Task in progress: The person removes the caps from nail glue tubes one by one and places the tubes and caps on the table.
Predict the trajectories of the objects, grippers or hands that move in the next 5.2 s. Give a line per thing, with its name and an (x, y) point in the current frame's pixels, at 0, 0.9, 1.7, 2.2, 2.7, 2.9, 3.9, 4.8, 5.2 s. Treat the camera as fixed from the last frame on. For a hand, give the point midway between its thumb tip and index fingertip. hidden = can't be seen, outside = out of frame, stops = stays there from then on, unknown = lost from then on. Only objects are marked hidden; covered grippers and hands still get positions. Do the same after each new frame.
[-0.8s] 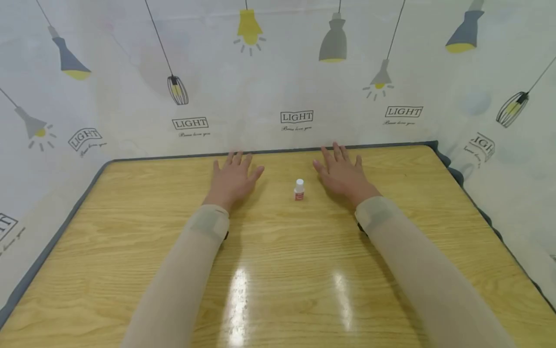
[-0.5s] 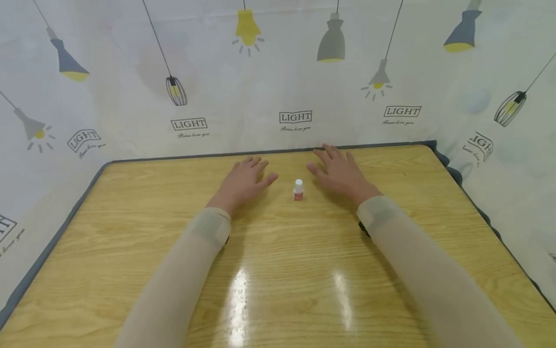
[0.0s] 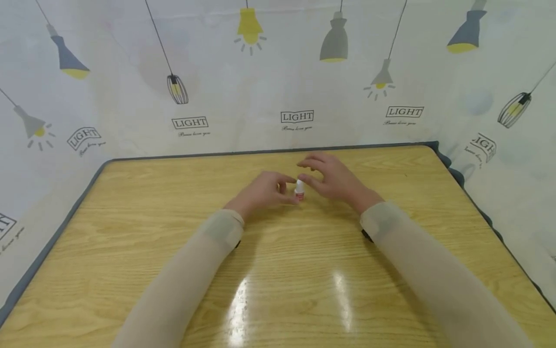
small pink-labeled nail glue bottle: (300, 195) (293, 200) stops
white glue cap with brush: (300, 184) (294, 189) stops
left hand: (299, 193) (298, 201) (296, 202) (295, 205) (297, 200) stops
right hand: (298, 173) (293, 192) (288, 191) stops

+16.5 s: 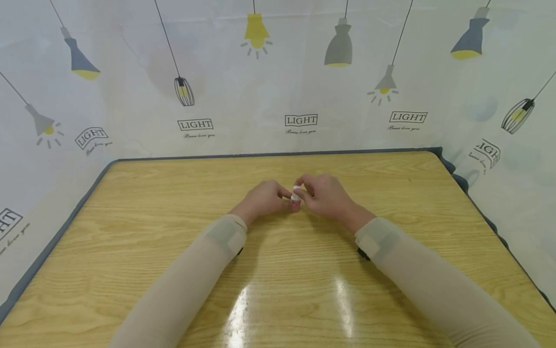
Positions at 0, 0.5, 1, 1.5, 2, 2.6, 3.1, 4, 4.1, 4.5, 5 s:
white glue cap with brush: (297, 189) (297, 190) (297, 190) (297, 189) (297, 189) (296, 189) (296, 188) (301, 179) stops
right hand: (296, 189) (297, 191) (294, 189) (296, 190) (296, 189) (293, 187) (295, 191) (298, 181) stops

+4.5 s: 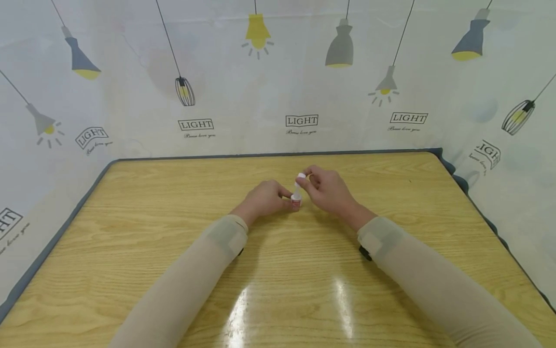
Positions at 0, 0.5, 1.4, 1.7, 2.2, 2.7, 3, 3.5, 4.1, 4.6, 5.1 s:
small pink-labeled nail glue bottle: (295, 202) (296, 202) (296, 202) (296, 202) (296, 202) (295, 203) (296, 202) (296, 202) (296, 202) (294, 199) (289, 192)
right hand: (298, 179) (298, 178) (300, 181) (301, 182) (300, 178) (299, 181) (300, 182) (302, 181) (305, 178) (307, 171) (305, 171)

